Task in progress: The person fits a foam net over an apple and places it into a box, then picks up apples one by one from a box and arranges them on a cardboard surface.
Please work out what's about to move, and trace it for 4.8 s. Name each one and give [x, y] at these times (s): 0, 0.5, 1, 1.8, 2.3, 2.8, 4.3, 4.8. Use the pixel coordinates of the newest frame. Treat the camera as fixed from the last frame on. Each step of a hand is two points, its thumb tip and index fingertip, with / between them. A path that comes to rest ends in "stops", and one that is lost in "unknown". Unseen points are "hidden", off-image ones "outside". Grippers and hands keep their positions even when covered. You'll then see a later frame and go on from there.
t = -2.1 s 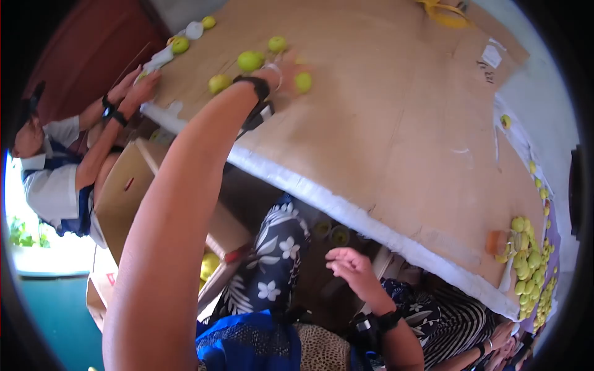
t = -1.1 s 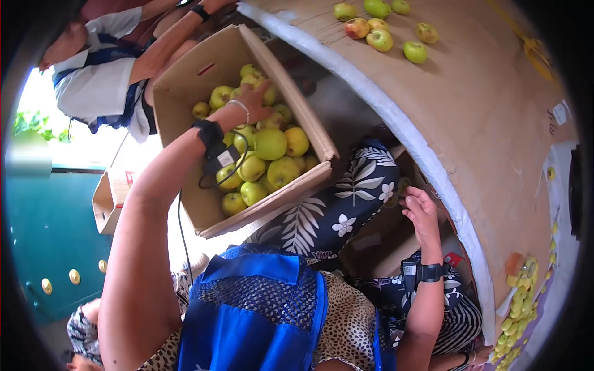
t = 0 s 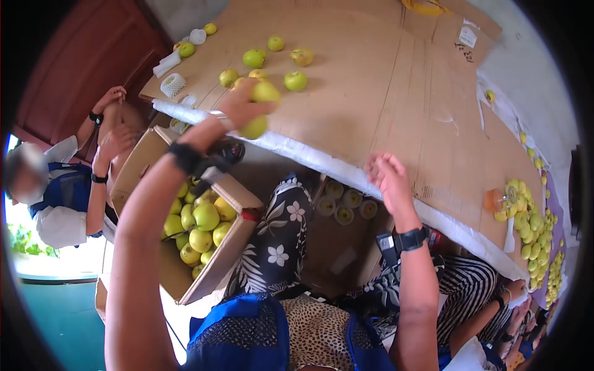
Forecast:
yellow-green apple: [265, 94] [331, 64] [323, 54] stops
yellow-green apple: [252, 125] hidden hidden [315, 72] stops
large green apple: [206, 216] [206, 216] [206, 216] [206, 216] [206, 216] [206, 216] [174, 189] [311, 106]
green apple: hidden hidden hidden [166, 229] [173, 222] [150, 210] [158, 178] [226, 117]
left hand: [274, 106]/[261, 85] [333, 74]/[328, 59] [331, 71]/[327, 50] [62, 196]/[59, 167] [178, 236]/[175, 207] [160, 226]/[157, 201] [159, 183]/[169, 174] [323, 121]/[299, 97]
right hand: [379, 160]/[373, 156] [342, 202]/[341, 197] [345, 208]/[343, 202] [346, 191]/[342, 186] [339, 198]/[336, 193] [339, 197]/[336, 191] [348, 197]/[346, 192] [346, 201]/[345, 194]

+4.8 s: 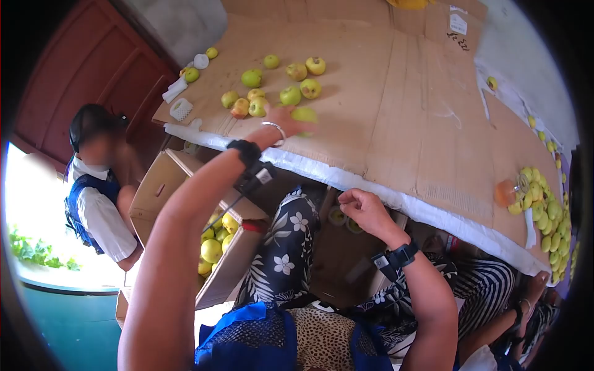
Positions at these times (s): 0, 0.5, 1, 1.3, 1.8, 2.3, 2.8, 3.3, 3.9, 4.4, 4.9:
large green apple: [303, 119] [303, 97] [287, 91] stops
green apple: [225, 137] [278, 97] [268, 95] [263, 94] stops
small yellowish apple: [229, 99] [229, 99] [229, 99] [229, 99] [220, 93] [214, 88] [208, 83] [203, 78] stops
golden yellow apple: [229, 219] [229, 219] [229, 219] [229, 219] [229, 219] [229, 219] [229, 219] [232, 219] [183, 144] [301, 104] [301, 96]
bruised green apple: hidden hidden hidden hidden hidden [210, 213] [212, 219] [195, 190] [170, 138] [271, 104] [274, 103]
left hand: [314, 132]/[292, 111] [314, 104]/[290, 94] [292, 109]/[266, 80] [261, 117]/[234, 96] [252, 104]/[242, 84] [192, 120]/[193, 102] [224, 234]/[220, 207] [241, 230]/[234, 205] [179, 142]/[187, 133] [314, 111]/[286, 100] [303, 103]/[281, 89]
right hand: [343, 208]/[343, 201] [337, 211]/[337, 206] [338, 213]/[337, 206] [336, 214]/[336, 207] [331, 212]/[331, 204] [335, 208]/[333, 202] [338, 211]/[337, 205] [335, 214]/[335, 209] [332, 217]/[331, 211] [339, 213]/[339, 206] [341, 219]/[339, 212]

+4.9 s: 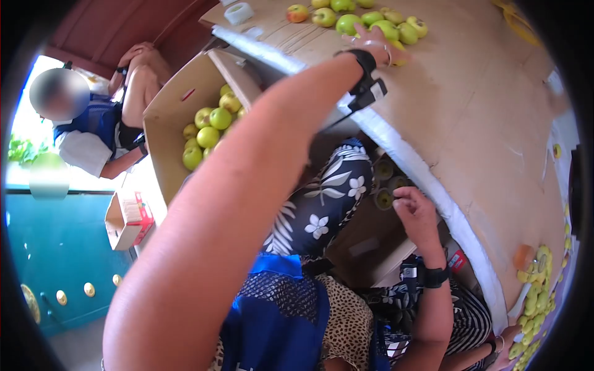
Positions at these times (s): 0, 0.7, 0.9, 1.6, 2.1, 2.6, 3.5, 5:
golden yellow apple: [396, 53] [416, 51] stops
pale yellow-green apple: hidden [229, 176] [235, 174] [226, 114] [402, 100] [389, 69] [435, 70] [435, 70]
light green apple: hidden [223, 151] [228, 145] [329, 96] [417, 69] [405, 52] [398, 43] [398, 43]
left hand: [404, 62]/[382, 35] [217, 184]/[236, 149] [232, 191]/[244, 159] [223, 132]/[227, 104] [388, 108]/[411, 84] [368, 71]/[399, 65] [201, 102]/[208, 81] [372, 45]/[373, 54]
right hand: [397, 204]/[397, 195] [395, 193]/[396, 184] [392, 193]/[392, 185] [397, 198]/[397, 190] [403, 199]/[403, 191] [405, 199]/[406, 190] [401, 190]/[402, 183] [397, 199]/[400, 191]

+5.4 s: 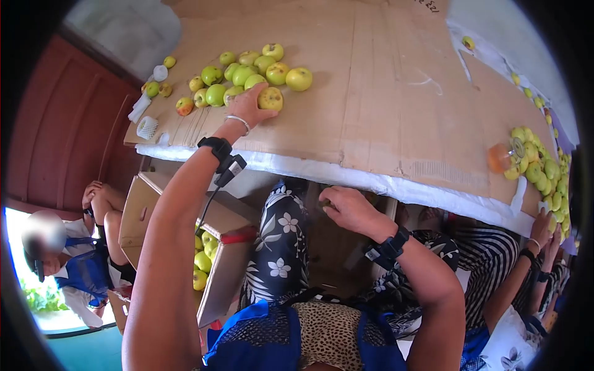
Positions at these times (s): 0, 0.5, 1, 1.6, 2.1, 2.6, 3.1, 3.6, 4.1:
pale yellow-green apple: [299, 79] [299, 79] [299, 79] [299, 79] [299, 79] [299, 79] [299, 79] [299, 79] [303, 61]
bruised yellow apple: [270, 99] [275, 88] stops
bright green apple: [232, 137] [245, 123] [257, 111] stops
red-blushed yellow apple: hidden hidden hidden hidden [192, 243] [131, 213] [308, 128] [298, 102] [298, 89]
yellow-green apple: hidden hidden hidden [164, 230] [165, 227] [126, 204] [301, 97] [295, 75] hidden
left hand: [274, 113]/[267, 83] [281, 98]/[269, 68] [116, 206]/[119, 191] [191, 257]/[182, 230] [202, 248]/[186, 233] [125, 206]/[128, 200] [306, 145]/[312, 113] [290, 111]/[303, 88] [290, 99]/[300, 77]
right hand: [326, 209]/[326, 201] [326, 211]/[325, 203] [324, 203]/[321, 195] [318, 213]/[314, 205] [317, 213]/[314, 204] [324, 213]/[323, 205] [327, 212]/[325, 203] stops

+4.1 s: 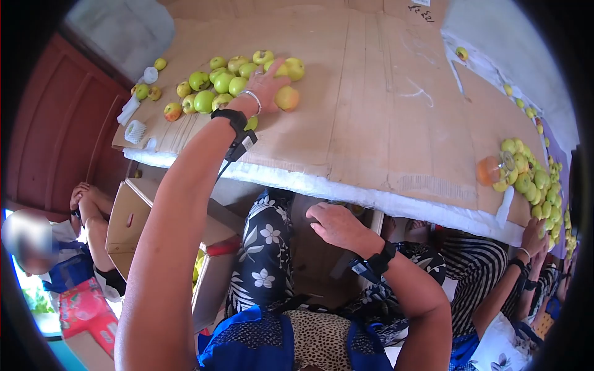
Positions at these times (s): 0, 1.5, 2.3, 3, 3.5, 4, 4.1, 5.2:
green apple: hidden hidden [141, 227] [137, 243] [134, 258] [338, 69] [352, 76] [326, 71]
yellow-green apple: hidden hidden hidden [165, 276] [152, 261] [347, 102] [358, 103] [318, 89]
left hand: [279, 107]/[290, 85] [134, 227]/[135, 199] [148, 237]/[136, 220] [164, 281]/[159, 267] [128, 263]/[138, 250] [342, 125]/[348, 85] [354, 121]/[361, 91] [329, 104]/[325, 69]
right hand: [314, 225]/[314, 218] [313, 213]/[310, 204] [303, 219]/[298, 212] [308, 217]/[304, 209] [312, 220]/[309, 212] [318, 223]/[316, 216] [325, 222]/[323, 217] [323, 230]/[319, 222]

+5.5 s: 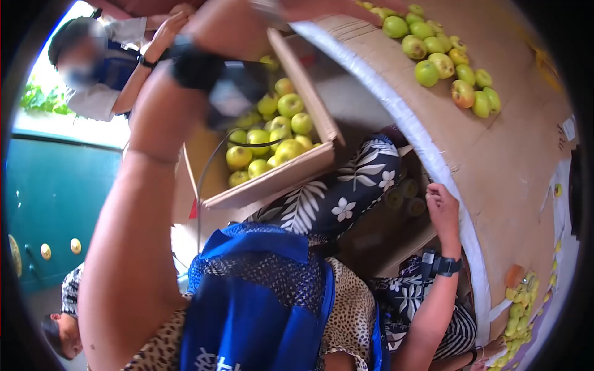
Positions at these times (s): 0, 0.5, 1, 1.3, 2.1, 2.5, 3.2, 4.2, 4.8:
large yellow-green apple: hidden [257, 140] [262, 139] [256, 138] outside [486, 107] [487, 125] [492, 124] [492, 124]
dark-spotted yellow apple: [239, 157] [239, 156] [237, 157] [236, 158] [295, 27] [470, 128] hidden [469, 118] [469, 118]
large yellow apple: [290, 152] [290, 152] [290, 152] hidden hidden hidden hidden [293, 152] [294, 118]
left hand: outside [243, 148]/[244, 131] [267, 157]/[262, 124] [263, 157]/[256, 129] outside/[302, 3] [497, 126]/[485, 104] [482, 139]/[499, 114] [284, 170]/[293, 140] [287, 119]/[287, 109]
right hand: [430, 196]/[431, 188] [429, 190]/[431, 184] [428, 192]/[429, 186] [421, 198]/[423, 192] [423, 201]/[426, 195] [430, 204]/[431, 198] [425, 214]/[428, 207] [421, 193]/[422, 184] [422, 195]/[425, 187]

